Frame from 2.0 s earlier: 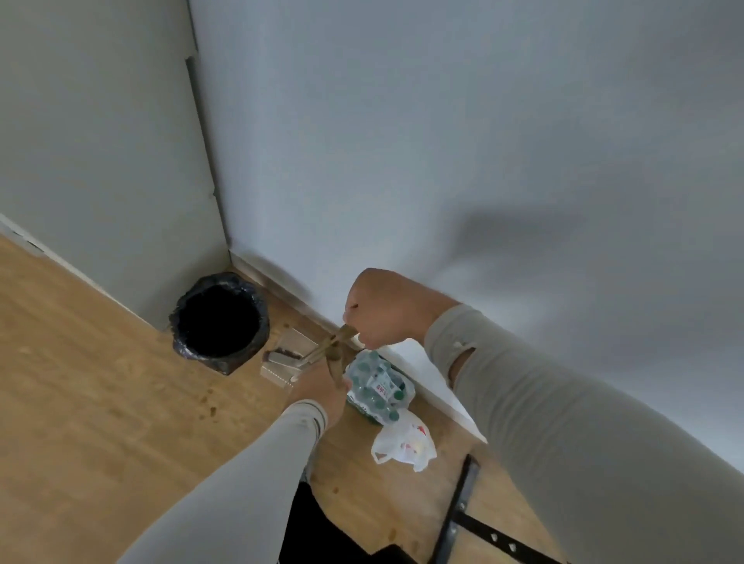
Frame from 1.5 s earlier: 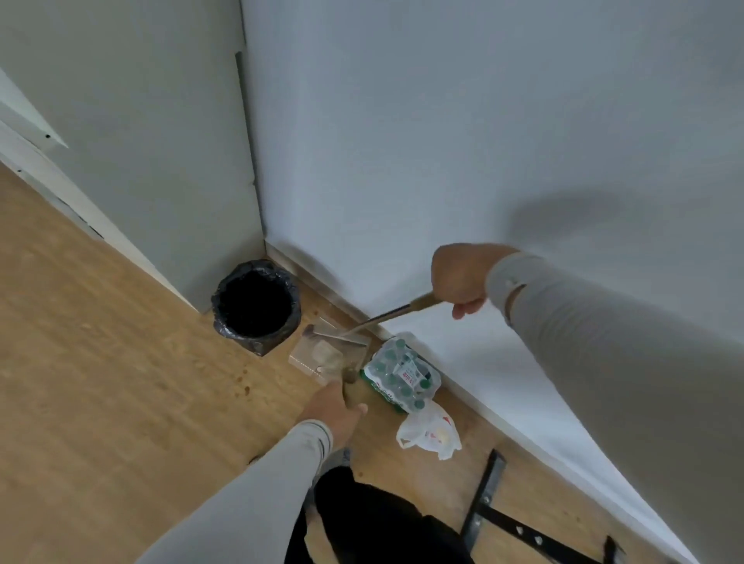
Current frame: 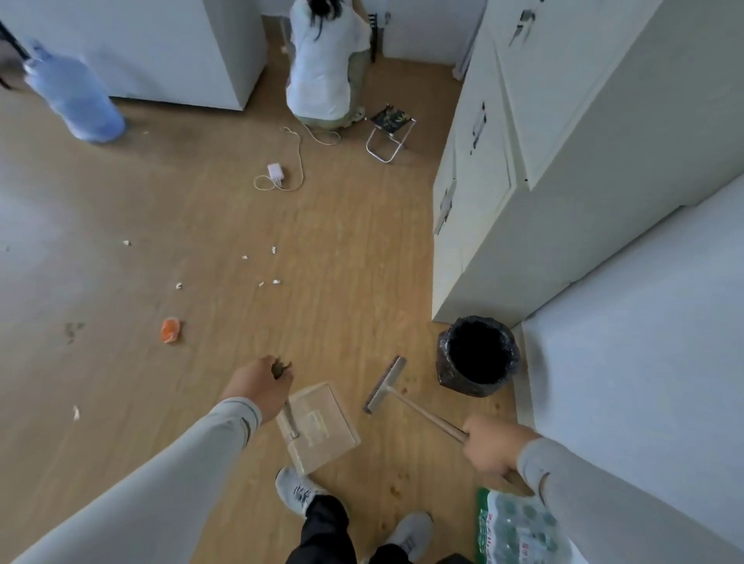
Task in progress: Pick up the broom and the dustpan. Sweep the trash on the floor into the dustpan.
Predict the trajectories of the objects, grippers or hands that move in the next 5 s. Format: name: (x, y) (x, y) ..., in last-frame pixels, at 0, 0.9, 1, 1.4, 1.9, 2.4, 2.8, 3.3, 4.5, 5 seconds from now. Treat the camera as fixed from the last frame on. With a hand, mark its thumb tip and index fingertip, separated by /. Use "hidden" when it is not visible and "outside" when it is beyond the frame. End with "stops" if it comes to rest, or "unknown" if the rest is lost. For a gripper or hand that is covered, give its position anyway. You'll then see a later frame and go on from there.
long-handled broom: (421, 410) (285, 270) (286, 254) (279, 203) (265, 215) (246, 194) (257, 196) (243, 171) (243, 181) (225, 170)
translucent long-handled dustpan: (316, 426) (178, 316) (185, 293) (206, 235) (206, 236) (198, 236) (194, 235) (193, 220) (188, 219) (177, 220)
left hand: (287, 366)/(276, 380) (133, 277)/(150, 307) (135, 260)/(154, 291) (163, 223)/(175, 248) (171, 225)/(181, 249) (168, 223)/(179, 249) (166, 224)/(176, 248) (156, 204)/(161, 226) (152, 196)/(161, 224) (148, 205)/(160, 228)
right hand: (477, 450)/(475, 457) (317, 282)/(317, 293) (314, 259)/(313, 268) (301, 204)/(300, 210) (285, 210)/(290, 220) (267, 191)/(274, 201) (281, 178)/(281, 186) (267, 176)/(265, 182) (262, 165)/(262, 171) (247, 164)/(250, 165)

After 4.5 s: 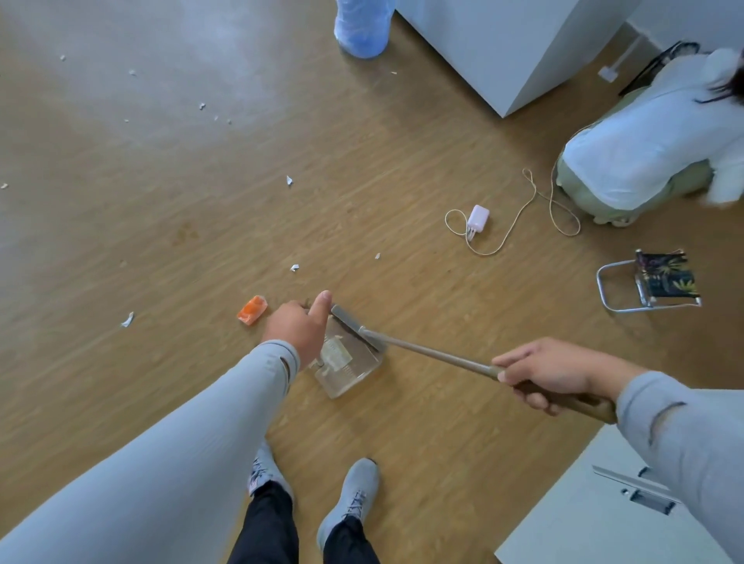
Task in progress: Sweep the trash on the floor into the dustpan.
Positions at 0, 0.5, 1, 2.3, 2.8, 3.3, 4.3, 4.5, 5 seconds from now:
long-handled broom: (453, 359) (443, 315) (412, 248) (416, 272) (348, 263) (247, 277) (180, 301) (185, 282) (287, 202)
translucent long-handled dustpan: (341, 356) (326, 350) (312, 285) (331, 273) (235, 305) (120, 345) (77, 360) (70, 358) (172, 265)
orange wrapper: (252, 309) (252, 309) (252, 309) (252, 309) (252, 309) (252, 309) (76, 357) (86, 350) (181, 262)
left hand: (325, 291)/(306, 326) (310, 305)/(301, 333) (288, 254)/(282, 283) (305, 244)/(292, 271) (167, 274)/(182, 309) (30, 328)/(54, 364) outside/(17, 380) outside/(10, 382) (105, 234)/(114, 274)
right hand: (503, 381)/(491, 365) (484, 357)/(483, 336) (448, 277)/(441, 282) (462, 281)/(457, 289) (397, 286)/(397, 286) (294, 287)/(289, 296) (216, 295)/(233, 300) (221, 288)/(228, 293) (319, 216)/(314, 221)

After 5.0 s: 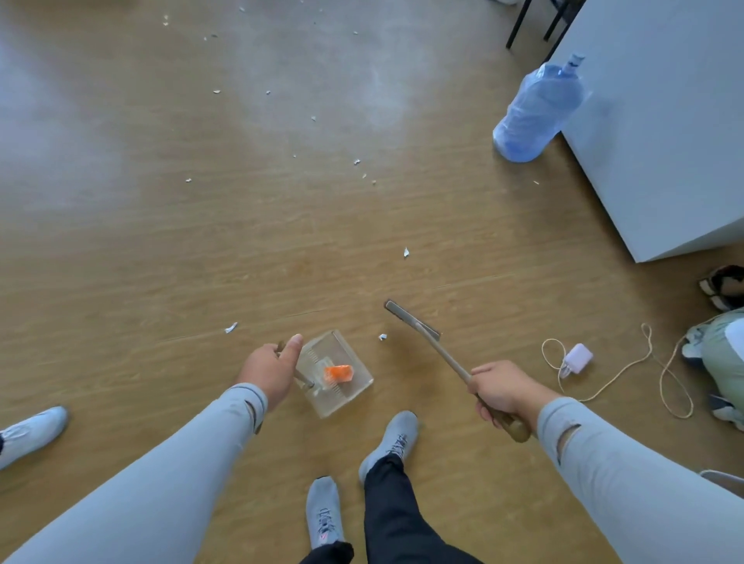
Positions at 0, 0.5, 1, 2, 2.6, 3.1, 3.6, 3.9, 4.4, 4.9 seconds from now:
long-handled broom: (450, 359) (460, 360) (448, 338) (478, 243) (504, 192) (470, 189) (468, 180) (511, 144) (598, 113) (637, 102)
translucent long-handled dustpan: (330, 373) (361, 347) (354, 336) (359, 216) (413, 172) (413, 178) (413, 164) (426, 136) (517, 72) (549, 88)
orange wrapper: (338, 373) (345, 374) (347, 380) (364, 287) (377, 272) (382, 276) (383, 273) (395, 255) (453, 207) (463, 212)
left hand: (296, 335)/(281, 358) (324, 307)/(306, 333) (323, 314)/(316, 337) (324, 188)/(313, 217) (384, 144)/(375, 170) (402, 148)/(384, 171) (401, 142)/(386, 170) (415, 95)/(399, 129) (496, 45)/(484, 70) (529, 60)/(519, 82)
right hand: (477, 390)/(469, 390) (510, 380)/(497, 368) (477, 369)/(467, 365) (502, 275)/(502, 275) (520, 214)/(521, 214) (496, 205)/(487, 205) (489, 195)/(481, 206) (543, 153)/(538, 171) (600, 140)/(605, 134) (644, 111)/(637, 119)

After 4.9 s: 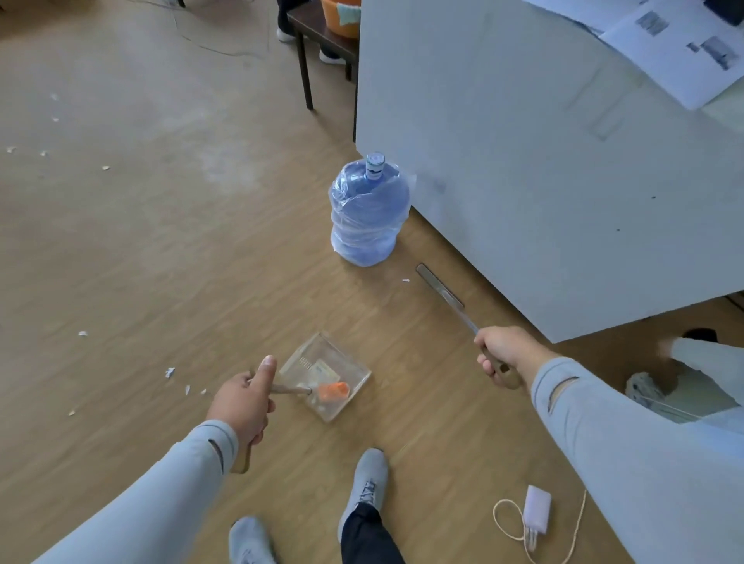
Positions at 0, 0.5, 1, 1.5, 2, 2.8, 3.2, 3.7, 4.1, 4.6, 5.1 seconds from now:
long-handled broom: (465, 320) (406, 348) (411, 343) (411, 364) (371, 392) (248, 398) (137, 456) (96, 426) (39, 504) (34, 461) (44, 447)
translucent long-handled dustpan: (323, 376) (318, 357) (312, 360) (304, 371) (238, 425) (93, 492) outside outside outside outside outside
orange wrapper: (332, 391) (323, 371) (313, 375) (310, 386) (242, 443) (102, 518) outside outside outside outside outside
left hand: (268, 355)/(269, 391) (277, 328)/(274, 360) (280, 325)/(278, 362) (268, 349)/(264, 376) (189, 411)/(193, 437) outside/(5, 555) outside outside outside outside outside
right hand: (479, 342)/(476, 347) (437, 398)/(429, 391) (442, 384)/(434, 365) (463, 393)/(453, 378) (402, 438)/(398, 431) (292, 435)/(301, 431) (179, 474)/(169, 483) (137, 443)/(126, 455) (83, 494)/(103, 474) (68, 459)/(82, 446) (72, 451)/(96, 425)

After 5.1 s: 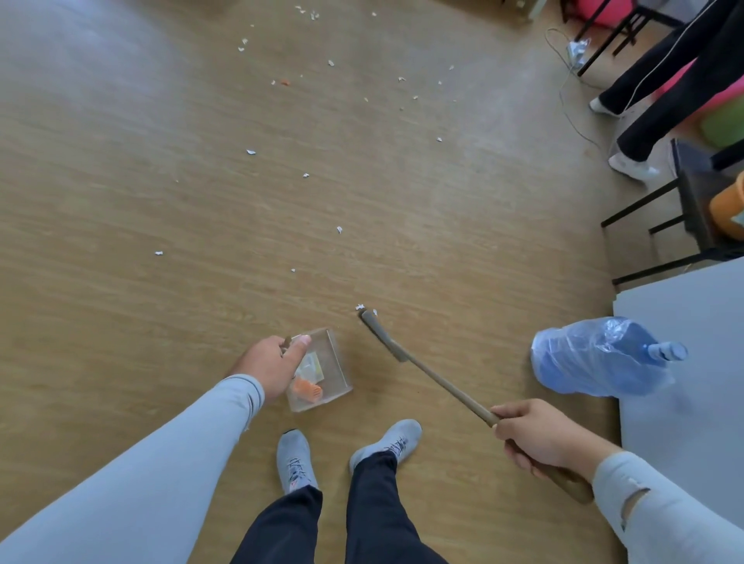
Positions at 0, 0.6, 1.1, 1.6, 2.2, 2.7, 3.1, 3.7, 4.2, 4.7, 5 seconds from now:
long-handled broom: (453, 391) (447, 403) (451, 403) (446, 363) (455, 396) (440, 422) (443, 382) (429, 284) (425, 288) (345, 300) (281, 280)
translucent long-handled dustpan: (315, 370) (316, 367) (313, 368) (312, 366) (313, 367) (312, 367) (294, 363) (288, 268) (288, 248) (237, 223) (212, 215)
orange wrapper: (306, 390) (306, 386) (304, 386) (303, 387) (303, 386) (303, 388) (293, 385) (287, 288) (282, 265) (224, 238) (199, 228)
left hand: (303, 335)/(288, 354) (302, 330)/(287, 351) (302, 333)/(284, 349) (302, 332)/(286, 348) (303, 328)/(285, 345) (302, 329)/(283, 345) (254, 305)/(244, 341) (229, 225)/(217, 261) (225, 186)/(196, 214) (192, 170)/(173, 193) (184, 167)/(171, 187)
right hand: (503, 434)/(491, 412) (501, 426)/(492, 420) (509, 441)/(496, 421) (490, 401)/(482, 385) (514, 429)/(503, 415) (491, 454)/(482, 437) (492, 423)/(485, 406) (460, 310)/(449, 317) (450, 321)/(438, 323) (335, 344)/(327, 343) (263, 310)/(261, 310)

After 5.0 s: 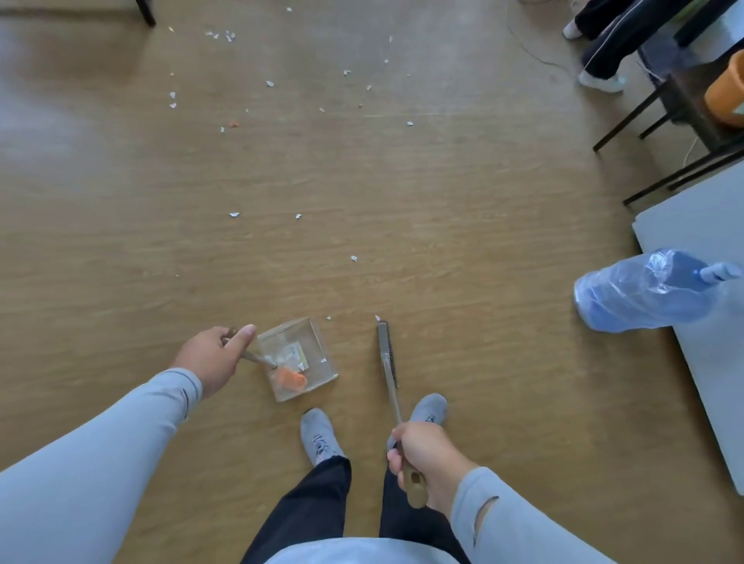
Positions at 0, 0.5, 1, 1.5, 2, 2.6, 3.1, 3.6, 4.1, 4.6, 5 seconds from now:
long-handled broom: (394, 399) (395, 373) (363, 371) (399, 327) (402, 359) (441, 406) (454, 471) (369, 562) outside (418, 462) (457, 322)
translucent long-handled dustpan: (294, 358) (266, 362) (271, 364) (271, 363) (268, 361) (271, 391) (293, 487) (266, 529) (242, 547) (256, 469) (315, 339)
orange wrapper: (289, 378) (261, 382) (269, 383) (268, 383) (266, 380) (272, 413) (292, 516) (263, 555) outside (263, 494) (322, 360)
left hand: (249, 325)/(242, 348) (229, 334)/(221, 358) (232, 345)/(224, 372) (229, 345)/(228, 367) (231, 335)/(225, 352) (220, 381)/(220, 405) (214, 475)/(206, 517) (219, 511)/(208, 533) (193, 537)/(189, 534) (159, 458)/(170, 493) (222, 315)/(225, 353)
right hand: (395, 440)/(394, 442) (439, 418)/(426, 408) (407, 404)/(393, 402) (438, 356)/(430, 340) (454, 372)/(448, 362) (491, 433)/(480, 427) (493, 498)/(492, 514) outside outside (472, 515)/(471, 527) (484, 350)/(487, 360)

